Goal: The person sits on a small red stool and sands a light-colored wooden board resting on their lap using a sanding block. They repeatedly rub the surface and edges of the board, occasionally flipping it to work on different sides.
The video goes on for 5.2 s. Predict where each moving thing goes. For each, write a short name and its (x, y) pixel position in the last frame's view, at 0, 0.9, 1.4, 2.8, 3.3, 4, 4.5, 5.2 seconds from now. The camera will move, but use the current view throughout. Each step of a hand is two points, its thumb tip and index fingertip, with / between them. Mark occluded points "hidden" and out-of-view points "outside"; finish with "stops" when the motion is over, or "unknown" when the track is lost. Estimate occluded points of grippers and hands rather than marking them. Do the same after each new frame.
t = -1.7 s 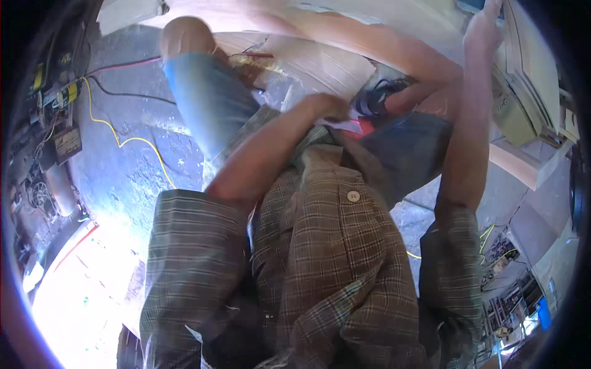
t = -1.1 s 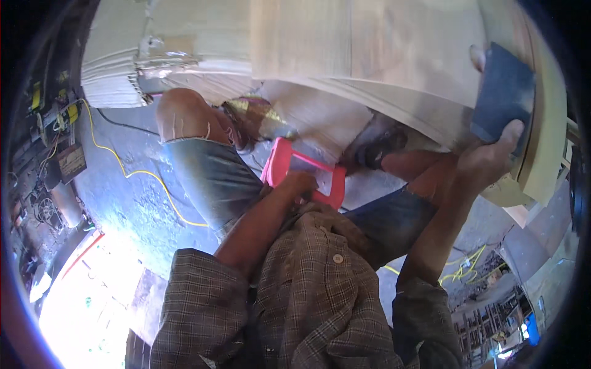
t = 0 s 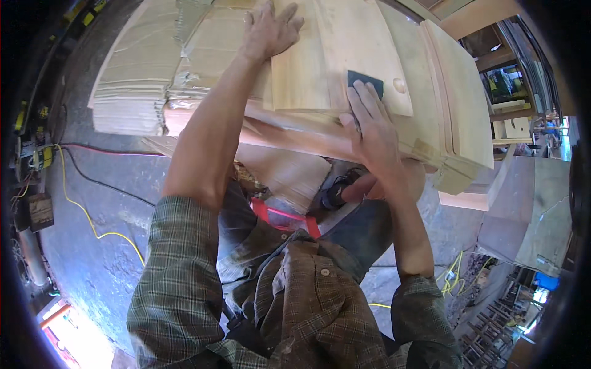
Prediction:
light wooden board: (334, 51) (326, 76) (321, 77) (334, 56) (334, 65) (337, 60) stops
dark sanding block: (366, 92) (361, 80) (362, 93) (344, 56) (334, 28) outside outside outside
left hand: (296, 24)/(293, 7) (292, 25)/(289, 9) (289, 20)/(284, 6) (293, 15)/(288, 6) (294, 5)/outside stops
right hand: (344, 109)/(352, 86) (341, 99)/(347, 82) (340, 109)/(343, 86) (328, 76)/(329, 49) (325, 44)/(325, 27) outside outside outside

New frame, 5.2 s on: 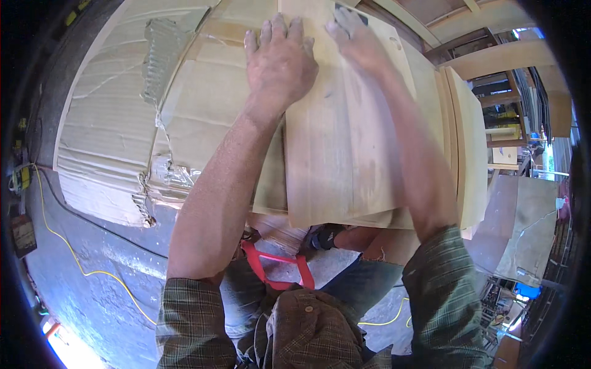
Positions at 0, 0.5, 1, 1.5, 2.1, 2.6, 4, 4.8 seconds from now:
light wooden board: (346, 103) (347, 104) (347, 104) (349, 105) (349, 101) (349, 105) (359, 174) (354, 134)
dark sanding block: (352, 20) (369, 53) (372, 49) (366, 29) (341, 25) (347, 64) (355, 202) (363, 58)
left hand: (308, 42)/(294, 18) (308, 41)/(294, 18) (305, 38)/(294, 17) (305, 40)/(292, 20) (307, 40)/(293, 16) (298, 49)/(282, 14) (282, 250)/(265, 230) (327, 243)/(329, 236)
right hand: (336, 29)/(340, 17) (349, 76)/(358, 55) (352, 62)/(361, 50) (345, 37)/(351, 26) (324, 42)/(332, 17) (328, 82)/(332, 49) (331, 221)/(335, 185) (336, 55)/(348, 34)

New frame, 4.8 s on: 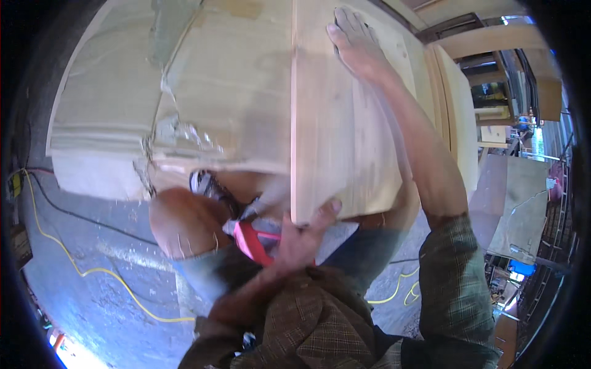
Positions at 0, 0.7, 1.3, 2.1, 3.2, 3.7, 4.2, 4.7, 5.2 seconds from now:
light wooden board: (353, 97) (358, 106) (355, 101) (353, 103) (349, 116) (347, 134) (354, 135) (353, 104) (347, 101)
dark sanding block: (356, 33) (365, 95) (378, 84) (375, 111) hidden hidden (371, 177) (366, 113) (357, 61)
left hand: (334, 203)/(333, 198) (343, 212)/(346, 206) (343, 198)/(345, 193) (344, 198)/(343, 193) (333, 191)/(340, 190) (337, 200)/(345, 197) (328, 186)/(335, 186) (341, 191)/(344, 182) (332, 214)/(337, 207)
right hand: (331, 29)/(341, 12) (349, 115)/(352, 74) (358, 94)/(361, 65) (361, 124)/(364, 94) (333, 47)/(345, 25) (338, 88)/(345, 52) (346, 212)/(362, 164) (334, 34)/(349, 16) (325, 77)/(342, 44)

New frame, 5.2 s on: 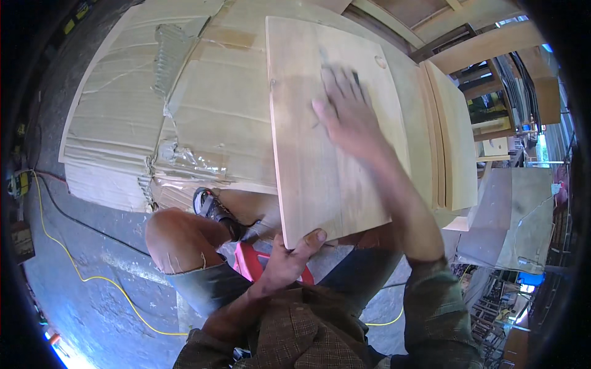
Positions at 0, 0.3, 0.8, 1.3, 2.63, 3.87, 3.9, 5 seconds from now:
light wooden board: (334, 125) (332, 125) (330, 117) (342, 124) (347, 146) (333, 163) (334, 162) (335, 150)
dark sanding block: (344, 85) (336, 39) (338, 45) (357, 176) (368, 196) (364, 170) (366, 166) (364, 172)
left hand: (321, 233)/(327, 227) (322, 234)/(324, 229) (317, 221)/(320, 214) (312, 213)/(318, 203) (319, 193)/(324, 190) (318, 198)/(326, 198) (318, 199)/(326, 197) (326, 203)/(325, 196)
right hand: (313, 103)/(330, 69) (304, 36)/(322, 23) (307, 49)/(322, 29) (336, 212)/(342, 167) (355, 210)/(360, 186) (346, 191)/(350, 163) (344, 193)/(349, 165) (353, 203)/(351, 174)

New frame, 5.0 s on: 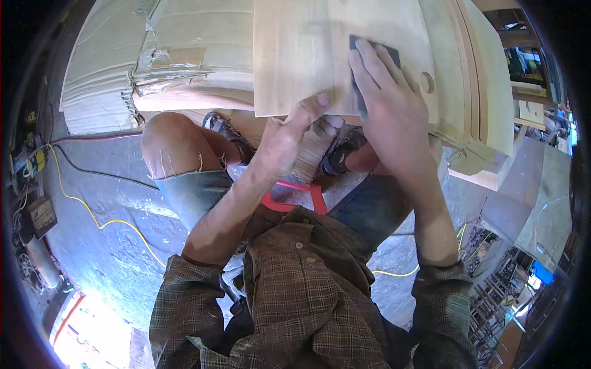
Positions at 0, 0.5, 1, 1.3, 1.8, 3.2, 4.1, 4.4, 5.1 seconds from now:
light wooden board: (337, 39) (338, 38) (338, 34) (337, 25) (334, 32) (341, 35) (338, 48) (338, 50) (335, 37)
dark sanding block: (374, 65) (372, 75) (363, 83) (362, 45) (366, 56) (354, 28) (340, 111) (317, 32) (328, 91)
left hand: (326, 96)/(331, 97) (320, 96)/(331, 101) (315, 87)/(334, 97) (317, 91)/(333, 100) (322, 92)/(337, 100) (295, 85)/(309, 83) (261, 72)/(306, 68) (265, 70)/(308, 69) (259, 73)/(300, 69)
right hand: (362, 102)/(358, 66) (363, 108)/(357, 74) (353, 99)/(343, 57) (349, 65)/(343, 40) (359, 75)/(349, 41) (344, 57)/(338, 27) (330, 124)/(324, 100) (318, 45)/(316, 28) (323, 120)/(307, 84)

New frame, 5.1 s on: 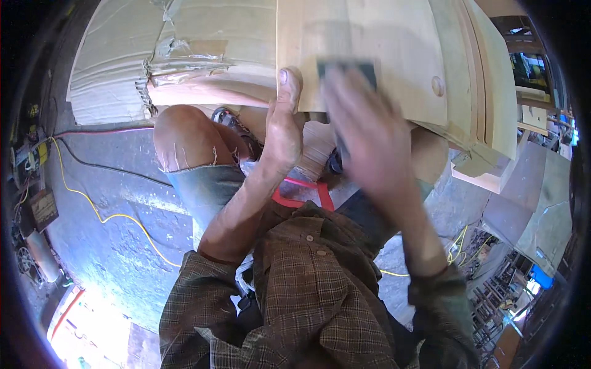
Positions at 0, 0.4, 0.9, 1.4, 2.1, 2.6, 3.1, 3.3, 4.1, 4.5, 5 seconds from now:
light wooden board: (356, 39) (357, 49) (356, 56) (357, 51) (356, 54) (355, 52) (355, 59) (355, 56) (353, 63) (354, 53) (354, 47)
dark sanding block: (347, 90) (431, 138) (394, 109) (388, 116) (388, 117) (400, 106) (394, 74) (391, 98) (377, 75) (375, 74) (380, 109)
left hand: (281, 69)/(318, 67) (284, 68)/(325, 78) (324, 85)/(329, 81) (324, 86)/(326, 81) (323, 85)/(328, 84) (319, 88)/(329, 85) (318, 91)/(330, 87) (319, 90)/(329, 88) (323, 90)/(332, 87) (316, 89)/(328, 83) (318, 92)/(330, 87)
right hand: (341, 118)/(327, 82) (413, 168)/(426, 132) (378, 137)/(378, 101) (353, 158)/(380, 94) (357, 135)/(380, 95) (384, 139)/(377, 95) (390, 114)/(375, 78) (396, 118)/(375, 84) (374, 106)/(367, 77) (364, 104)/(364, 73) (364, 117)/(363, 87)

